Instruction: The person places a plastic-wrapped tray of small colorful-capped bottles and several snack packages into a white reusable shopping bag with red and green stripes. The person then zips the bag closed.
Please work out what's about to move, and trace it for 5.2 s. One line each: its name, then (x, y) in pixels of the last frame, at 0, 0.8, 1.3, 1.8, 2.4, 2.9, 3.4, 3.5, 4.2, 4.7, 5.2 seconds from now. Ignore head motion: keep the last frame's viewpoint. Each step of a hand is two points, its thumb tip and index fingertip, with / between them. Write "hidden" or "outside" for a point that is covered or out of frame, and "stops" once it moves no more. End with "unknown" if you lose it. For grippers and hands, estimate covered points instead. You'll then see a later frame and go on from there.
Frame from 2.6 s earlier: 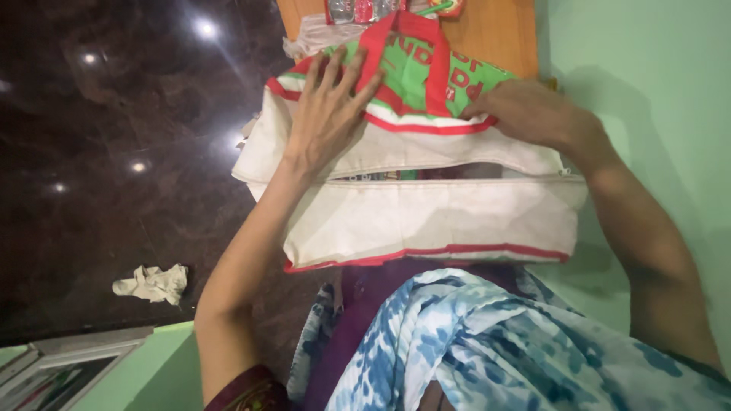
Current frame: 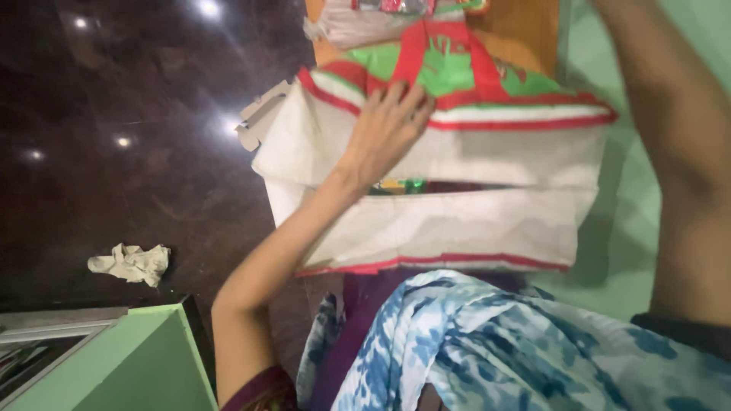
white shopping bag with red and green stripes: (432, 171) (422, 148) (423, 152) (442, 166) (442, 167) (442, 169) (435, 163) (436, 164) (447, 151) (448, 134) (449, 128)
strip of red and silver sachets: (402, 6) outside outside outside (528, 31) (538, 12) stops
plastic-wrapped straw bundle with a green straw: (377, 25) (377, 25) (377, 25) (377, 25) (377, 25) (377, 25) (387, 15) (387, 18) outside outside outside
left hand: (413, 123)/(425, 99) (416, 139)/(430, 111) (415, 144)/(431, 115) (415, 148)/(438, 120) (417, 151)/(436, 122) (420, 150)/(438, 123) (421, 151)/(436, 127) (421, 153)/(437, 128) (415, 106)/(441, 82) (419, 91)/(443, 66) (419, 85)/(445, 56)
right hand: (462, 18)/(472, 8) outside outside outside (518, 54)/(521, 44) (500, 16)/outside (407, 36)/outside (408, 32)/outside unknown

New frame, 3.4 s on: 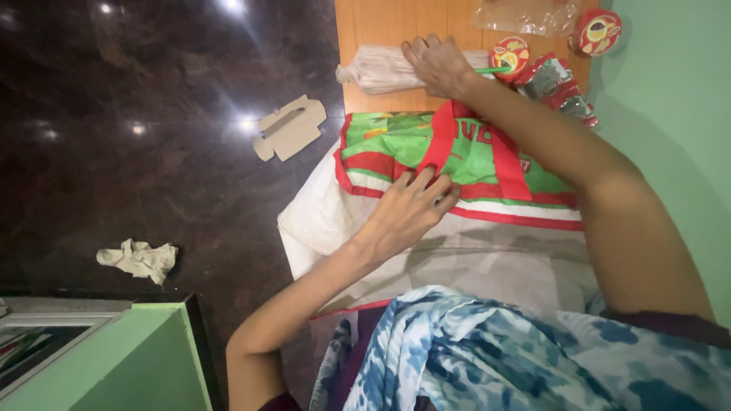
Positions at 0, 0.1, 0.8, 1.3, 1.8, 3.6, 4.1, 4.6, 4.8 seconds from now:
white shopping bag with red and green stripes: (445, 223) (447, 223) (459, 215) (462, 200) (463, 194) (464, 266) (454, 276) (443, 287) (439, 291)
plastic-wrapped straw bundle with a green straw: (413, 69) (413, 71) (450, 36) (478, 9) (480, 21) hidden hidden hidden hidden
clear bag of orange ring snacks: (528, 15) (528, 15) (528, 15) (528, 15) outside outside outside outside outside
left hand: (433, 209)/(450, 188) (434, 210)/(451, 189) (434, 169)/(460, 151) (438, 156)/(464, 137) (439, 151)/(467, 128) (458, 166)/(468, 154) unknown

